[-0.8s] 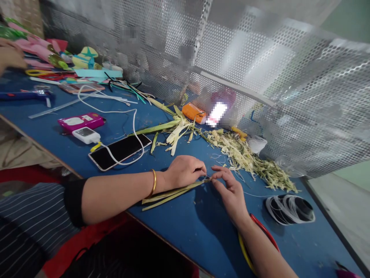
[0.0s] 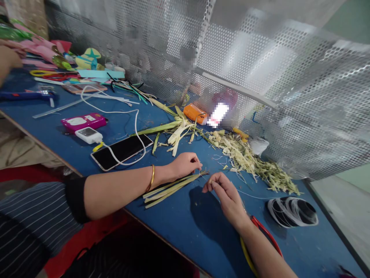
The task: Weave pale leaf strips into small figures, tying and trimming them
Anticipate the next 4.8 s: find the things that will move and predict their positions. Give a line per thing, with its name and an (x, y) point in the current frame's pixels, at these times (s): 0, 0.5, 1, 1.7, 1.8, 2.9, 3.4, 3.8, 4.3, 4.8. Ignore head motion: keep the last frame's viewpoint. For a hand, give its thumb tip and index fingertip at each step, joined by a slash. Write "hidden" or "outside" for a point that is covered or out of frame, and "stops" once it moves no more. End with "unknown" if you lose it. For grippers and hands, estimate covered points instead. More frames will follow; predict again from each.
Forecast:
bundle of pale leaf strips: (185, 182) (187, 184) (188, 191) (194, 198) (193, 199) (197, 173) (197, 159) (194, 150) (196, 144) (197, 144)
red and yellow scissors: (250, 222) (250, 222) (250, 222) (250, 222) (250, 222) (250, 222) (250, 222) (243, 216) (244, 207) (238, 202)
thin white thread: (243, 192) (244, 193) (243, 193) (247, 193) (250, 194) (271, 195) (276, 199) (267, 198) (259, 196) (258, 195)
left hand: (202, 165)/(200, 168) (208, 165)/(203, 169) (213, 170)/(205, 174) (208, 173)/(203, 174) (209, 173)/(205, 174) (226, 172)/(222, 173) (222, 161)/(215, 163) (216, 152)/(212, 153) (214, 147)/(208, 150) (211, 146)/(204, 152)
right hand: (212, 180)/(210, 187) (208, 181)/(208, 188) (214, 179)/(210, 188) (211, 176)/(209, 182) (209, 177)/(206, 183) (222, 178)/(214, 180) (230, 191)/(228, 176) (251, 233)/(249, 214) (247, 218)/(227, 197) (252, 200)/(218, 198)

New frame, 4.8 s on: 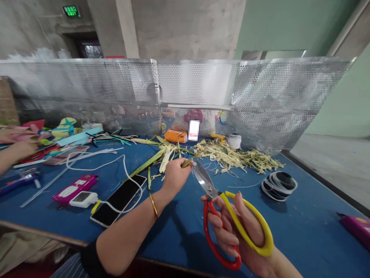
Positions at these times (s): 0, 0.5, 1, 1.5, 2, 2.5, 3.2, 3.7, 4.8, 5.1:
bundle of pale leaf strips: (183, 165) (188, 168) (182, 178) (187, 177) (193, 184) (201, 182) (205, 183) (208, 183) (210, 189) (208, 190)
red and yellow scissors: (219, 199) (216, 193) (228, 197) (221, 203) stops
thin white thread: (234, 187) (236, 187) (214, 181) (228, 175) (231, 174) (246, 183) stops
left hand: (194, 162)/(192, 169) (194, 170)/(192, 175) (199, 162)/(190, 166) (204, 162)/(199, 167) (197, 162)/(200, 167) (202, 163)/(203, 163) (208, 168)/(205, 168) (207, 164)/(206, 170) (206, 180)/(213, 170) (209, 182)/(213, 176)
right hand: (234, 193)/(211, 204) (223, 186)/(204, 193) (232, 204)/(229, 193) (197, 167)/(202, 175) (233, 160)/(233, 154) (201, 182)/(202, 182) (202, 182)/(207, 186) (206, 180)/(212, 186) (208, 186)/(213, 191) (216, 173)/(214, 176)

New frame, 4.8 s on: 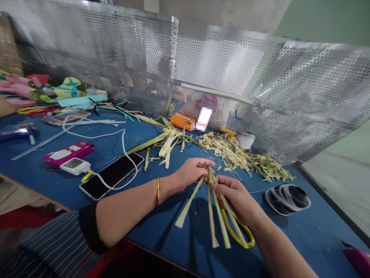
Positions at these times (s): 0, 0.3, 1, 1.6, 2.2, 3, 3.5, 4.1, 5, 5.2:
bundle of pale leaf strips: (210, 185) (208, 187) (211, 190) (212, 175) (210, 178) (206, 180) (206, 173) (205, 179) (208, 172) (208, 171)
left hand: (208, 175)/(217, 166) (210, 178)/(216, 172) (223, 187)/(222, 193) (212, 175)/(215, 178) (214, 175)/(214, 179) (212, 175)/(212, 178) (210, 167)/(212, 170) (213, 172)/(214, 174) (209, 165)/(215, 168) (213, 167)/(215, 170)
right hand: (209, 183)/(213, 189) (223, 172)/(219, 173) (222, 168)/(220, 168) (218, 174)/(217, 178) (219, 171)/(221, 178) (212, 182)/(208, 178) (212, 184)/(206, 186) (208, 186)/(200, 183) (209, 175)/(208, 185) (207, 178)/(210, 187)

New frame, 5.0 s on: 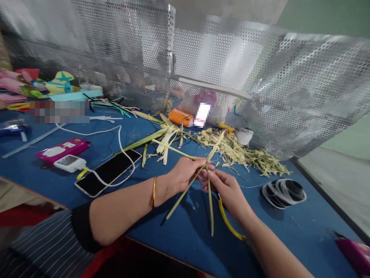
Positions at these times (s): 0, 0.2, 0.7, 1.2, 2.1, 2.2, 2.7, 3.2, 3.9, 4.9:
bundle of pale leaf strips: (205, 168) (205, 167) (204, 166) (209, 181) (200, 165) (199, 164) (208, 170) (210, 171) (209, 164) (218, 170)
left hand: (207, 161)/(212, 164) (210, 163)/(212, 166) (209, 163)/(209, 169) (217, 187)/(217, 191) (206, 164)/(208, 168) (206, 161)/(207, 165) (217, 168)/(212, 172) (219, 170)/(211, 171) (213, 164)/(214, 166) (220, 177)/(216, 172)
right hand: (207, 171)/(205, 181) (204, 174)/(207, 183) (212, 173)/(217, 185) (217, 169)/(215, 166) (201, 186)/(196, 185) (201, 187)/(196, 187) (214, 180)/(207, 178) (215, 168)/(216, 174) (214, 165)/(213, 175) (221, 167)/(223, 178)

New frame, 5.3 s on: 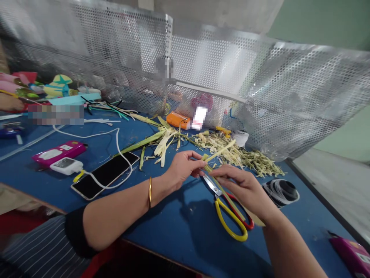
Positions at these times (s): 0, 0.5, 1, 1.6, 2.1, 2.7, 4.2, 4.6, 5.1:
bundle of pale leaf strips: (206, 161) (208, 164) (210, 163) (211, 165) (212, 166) (213, 168) (215, 184) (221, 201) (217, 188)
left hand: (207, 162)/(201, 161) (210, 166)/(205, 161) (209, 166)/(206, 165) (211, 167)/(206, 166) (212, 168)/(209, 168) (214, 173)/(210, 171) (215, 187)/(217, 191) (221, 207)/(220, 213) (222, 190)/(219, 194)
right hand: (218, 177)/(210, 176) (245, 159)/(238, 160) (221, 171)/(224, 184) (222, 177)/(225, 188) (221, 176)/(226, 188) (220, 177)/(229, 189) (213, 172)/(213, 179) (229, 159)/(231, 170) (237, 157)/(236, 152)

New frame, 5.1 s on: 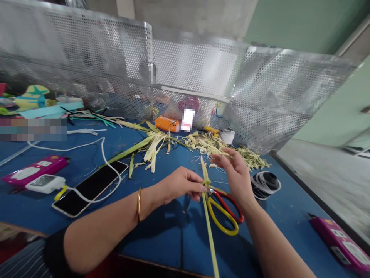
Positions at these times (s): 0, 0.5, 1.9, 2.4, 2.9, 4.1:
bundle of pale leaf strips: (206, 188) (199, 171) (189, 167) (193, 168) (192, 169) (196, 166)
left hand: (210, 190)/(209, 194) (207, 175)/(200, 180) (196, 164)/(195, 168) (198, 167)/(197, 172) (197, 168)/(197, 173) (204, 173)/(198, 183)
right hand: (223, 156)/(222, 152) (213, 167)/(207, 172) (182, 195)/(186, 210) (203, 174)/(202, 171) (201, 177)/(202, 186) (191, 159)/(200, 166)

